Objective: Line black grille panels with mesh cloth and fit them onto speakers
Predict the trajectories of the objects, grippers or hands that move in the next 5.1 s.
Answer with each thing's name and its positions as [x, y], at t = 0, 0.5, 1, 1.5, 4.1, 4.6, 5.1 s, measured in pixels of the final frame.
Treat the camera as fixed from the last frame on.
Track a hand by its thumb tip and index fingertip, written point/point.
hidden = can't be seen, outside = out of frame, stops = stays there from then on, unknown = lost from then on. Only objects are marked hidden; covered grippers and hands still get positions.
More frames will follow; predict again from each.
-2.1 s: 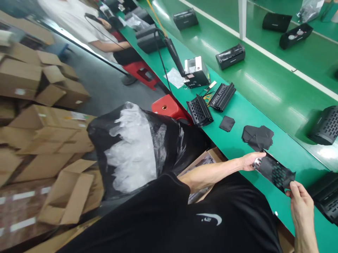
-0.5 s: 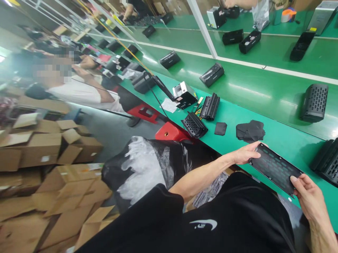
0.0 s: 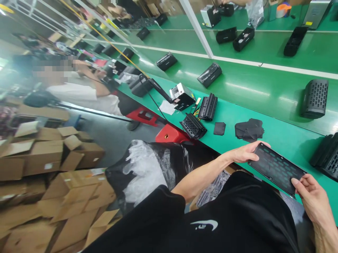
black perforated grille panel: [277, 169] [278, 168] [281, 166] [291, 153] hidden hidden hidden
black mesh cloth: [277, 169] [278, 169] [280, 167] [286, 154] hidden hidden hidden
black speaker: hidden hidden hidden hidden [309, 144] [315, 155] [322, 133]
left hand: [261, 162]/[270, 148] [262, 164]/[272, 147] [262, 157]/[272, 147] [266, 148]/[284, 141] [294, 140]/[301, 128] [278, 146]/[297, 109] [274, 144]/[286, 125]
right hand: [292, 179]/[299, 180] [294, 180]/[300, 179] [300, 176]/[301, 176] [318, 171]/[312, 174] [296, 175]/outside [319, 178]/outside [296, 161]/[337, 130]

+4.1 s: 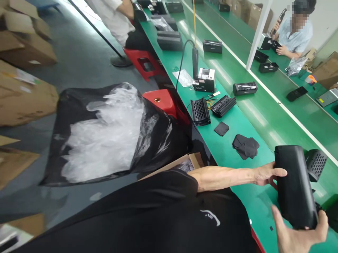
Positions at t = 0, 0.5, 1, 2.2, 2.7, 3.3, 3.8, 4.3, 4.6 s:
black perforated grille panel: hidden hidden hidden hidden [266, 159] [298, 143] [298, 143] hidden hidden
black speaker: [295, 186] [295, 195] [302, 182] [271, 176] [257, 163] [295, 151] stops
black perforated grille panel: hidden hidden hidden hidden hidden [308, 209] [258, 174] [223, 168] [232, 173]
black mesh cloth: hidden hidden hidden hidden hidden hidden hidden [246, 153] [253, 161]
left hand: [287, 178]/[290, 171] [279, 176]/[300, 157] [272, 173]/[281, 163] [261, 154]/[269, 141] [265, 140]/[261, 140] [251, 151]/[247, 152] [253, 158]/[253, 165] [219, 162]/[222, 162] [229, 165]/[229, 167]
right hand: [275, 207]/[328, 207] [293, 218]/[320, 211] [279, 196]/[315, 186] [278, 187]/[295, 180] [264, 171]/[270, 172] [292, 168]/[296, 177] [257, 187]/[255, 185] [250, 155]/[250, 160] [260, 159]/[259, 164]

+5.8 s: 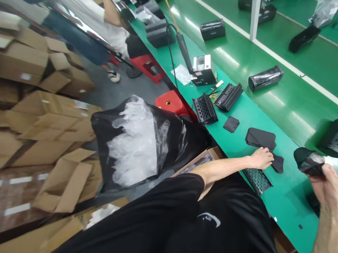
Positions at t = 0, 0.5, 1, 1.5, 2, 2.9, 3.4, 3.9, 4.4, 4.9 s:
black perforated grille panel: [258, 179] [258, 179] [258, 181] [268, 188] [286, 203] [316, 234] outside [337, 249] [312, 227] [305, 215]
black mesh cloth: [309, 161] [270, 176] [256, 180] [266, 188] [282, 199] [306, 223] [322, 237] [321, 235] [303, 219] [298, 209]
left hand: [273, 163]/[274, 163] [266, 164]/[261, 164] [251, 167]/[252, 159] [264, 169]/[260, 164] [278, 178]/[273, 170] [305, 204]/[299, 193] [332, 231]/[313, 203] [327, 223]/[315, 201] [304, 202]/[301, 188] [292, 194]/[293, 179]
right hand: [320, 164]/[319, 167] [281, 183]/[279, 186] [267, 188]/[273, 191] [283, 193]/[283, 193] [299, 208]/[299, 203] [325, 229]/[320, 221] outside outside/[331, 246] [319, 245]/[313, 233] [316, 231]/[310, 227]

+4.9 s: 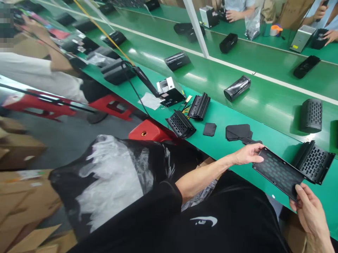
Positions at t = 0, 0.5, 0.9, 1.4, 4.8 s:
black perforated grille panel: [278, 173] [315, 180] [331, 182] [332, 186] hidden
black mesh cloth: [278, 174] [286, 173] [290, 174] [288, 180] hidden
left hand: [266, 161]/[268, 152] [274, 163]/[275, 154] [280, 164]/[280, 153] [297, 154]/[298, 176] unknown
right hand: [295, 184]/[295, 186] [305, 182]/[302, 184] [312, 183]/[308, 192] [318, 182]/[304, 186] [277, 152]/[326, 145]

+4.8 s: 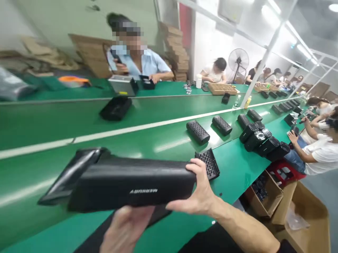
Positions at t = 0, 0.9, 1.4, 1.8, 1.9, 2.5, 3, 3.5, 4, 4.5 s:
black perforated grille panel: hidden hidden hidden hidden [182, 244] [167, 226] [167, 172] [168, 143] [168, 143] hidden
black speaker: [132, 184] [168, 202] [185, 210] [187, 213] [191, 224] [177, 221] [177, 170] [177, 142] stops
black perforated grille panel: [209, 164] [209, 164] [209, 164] [209, 164] [209, 164] [209, 164] [209, 164] [209, 164] [218, 165] [193, 226]

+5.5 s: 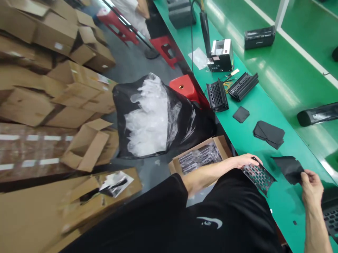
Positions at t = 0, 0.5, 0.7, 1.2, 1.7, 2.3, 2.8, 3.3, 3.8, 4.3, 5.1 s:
black perforated grille panel: [259, 175] [267, 179] [268, 176] [268, 176] [268, 176] [268, 176] [268, 176] [268, 176] [267, 178] [262, 178] [296, 209]
black mesh cloth: [289, 169] [290, 172] [292, 171] [298, 168] [318, 171] [295, 164] [334, 191] [284, 181] [267, 185] [263, 179] [301, 215]
left hand: [262, 167]/[261, 166] [265, 175]/[267, 163] [275, 163]/[273, 159] [281, 156]/[276, 157] [279, 153]/[275, 152] [279, 150]/[275, 152] [281, 143]/[281, 136] [289, 174]/[292, 180] [262, 169]/[264, 170] [261, 163]/[262, 159] [286, 186]/[286, 174]
right hand: [302, 172]/[304, 173] [279, 165]/[279, 169] [284, 167]/[283, 170] [310, 179]/[306, 183] [310, 172]/[313, 175] [303, 170]/[300, 175] [332, 196]/[328, 202] [283, 190]/[286, 179] [273, 188]/[272, 191] [276, 185]/[275, 187] [312, 226]/[309, 221]

